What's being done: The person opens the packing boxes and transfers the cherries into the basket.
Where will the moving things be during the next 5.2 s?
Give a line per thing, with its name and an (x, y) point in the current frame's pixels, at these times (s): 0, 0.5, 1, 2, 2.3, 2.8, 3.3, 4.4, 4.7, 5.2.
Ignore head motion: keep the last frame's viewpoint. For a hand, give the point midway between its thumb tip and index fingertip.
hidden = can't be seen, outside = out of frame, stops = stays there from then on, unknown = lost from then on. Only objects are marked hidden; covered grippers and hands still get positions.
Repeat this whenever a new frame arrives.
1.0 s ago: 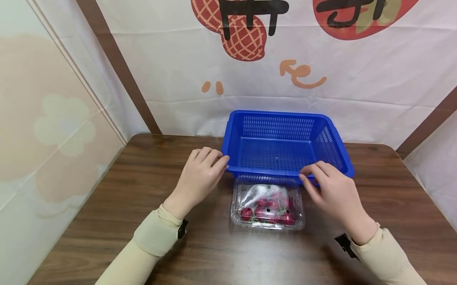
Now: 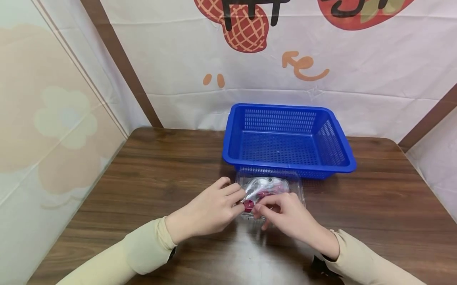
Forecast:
left hand: (228, 207) (227, 208) (232, 213) (234, 212) (232, 210) (233, 210) (236, 212) (274, 223) (285, 224) (294, 219)
right hand: (245, 210) (233, 224) (226, 225) (225, 221) (227, 220) (227, 219) (231, 220) (264, 235) (275, 234) (289, 227)

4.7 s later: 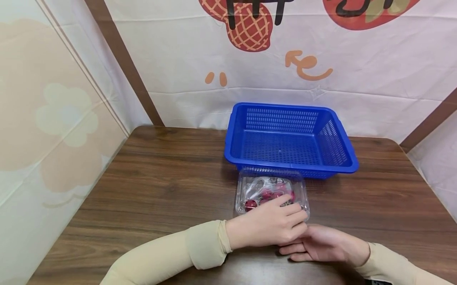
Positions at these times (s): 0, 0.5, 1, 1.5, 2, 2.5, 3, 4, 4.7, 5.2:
left hand: (288, 224) (297, 219) (299, 218) (301, 218) (301, 217) (301, 217) (300, 218) (300, 216) (293, 214) (273, 211)
right hand: (277, 234) (291, 227) (298, 221) (298, 223) (300, 223) (301, 222) (301, 222) (299, 223) (296, 215) (297, 212)

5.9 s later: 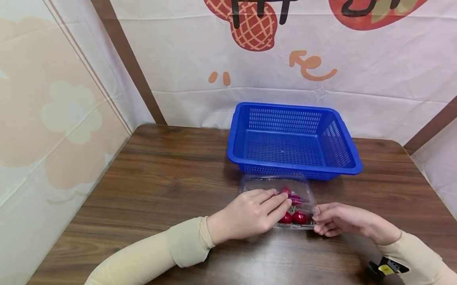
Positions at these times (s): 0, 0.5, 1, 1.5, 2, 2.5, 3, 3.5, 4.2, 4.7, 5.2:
clear plastic clamshell box: (278, 201) (282, 205) (286, 210) (286, 213) (283, 211) (277, 213) (269, 214) (266, 217) (261, 216) (260, 208) (262, 205)
red cherry: hidden hidden (274, 211) (277, 219) (278, 219) (278, 222) (279, 224) (282, 229) (277, 227) (276, 217) (278, 212)
left hand: (275, 204) (279, 197) (276, 184) (269, 174) (261, 172) (246, 173) (229, 177) (208, 188) (199, 193) (198, 190) (200, 189)
right hand: (304, 218) (311, 223) (316, 224) (321, 220) (318, 211) (315, 207) (310, 202) (307, 199) (302, 196) (304, 192) (304, 187)

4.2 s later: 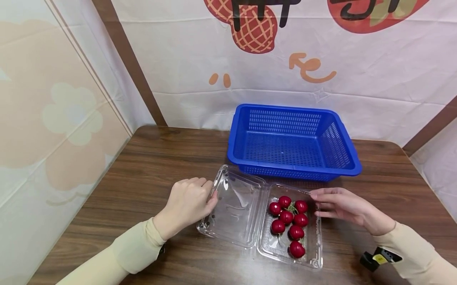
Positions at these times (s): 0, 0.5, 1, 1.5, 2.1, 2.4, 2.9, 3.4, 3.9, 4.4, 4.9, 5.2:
clear plastic clamshell box: (261, 217) (260, 209) (262, 206) stops
red cherry: (278, 227) (277, 218) (278, 213) stops
left hand: (200, 193) (199, 191) (201, 190) (202, 193) (207, 195) (208, 194) (226, 187) (241, 191) (254, 199) stops
right hand: (302, 197) (304, 193) (304, 188) (304, 187) (303, 186) (302, 186) (303, 184) (311, 185) (313, 186) (310, 185) (295, 188) (282, 192)

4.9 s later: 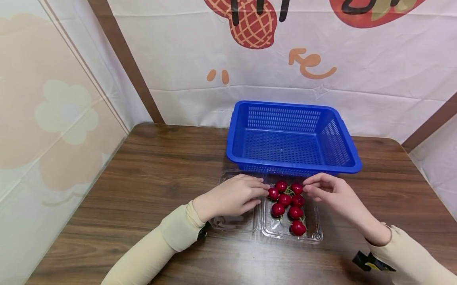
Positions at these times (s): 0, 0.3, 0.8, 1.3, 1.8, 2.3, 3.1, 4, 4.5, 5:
red cherry: (278, 210) (278, 210) (278, 210) (278, 210) (277, 209) (276, 209) (285, 194) (295, 167) (293, 155) (291, 141)
right hand: (295, 186) (282, 191) (270, 203) (267, 209) (265, 212) (265, 210) (274, 194) (283, 167) (281, 156) (279, 143)

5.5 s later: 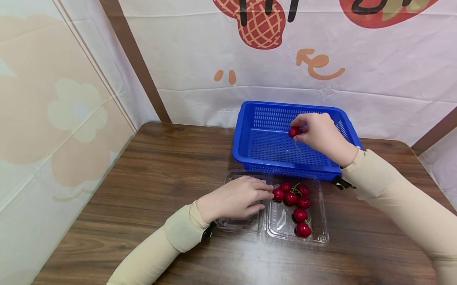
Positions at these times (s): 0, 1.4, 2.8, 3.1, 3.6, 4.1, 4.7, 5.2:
red cherry: (295, 131) (277, 123) (264, 136) (263, 137) (260, 141) (257, 144) (253, 145) (252, 146)
right hand: (282, 134) (265, 126) (254, 137) (254, 137) (251, 141) (249, 143) (244, 144) (244, 144)

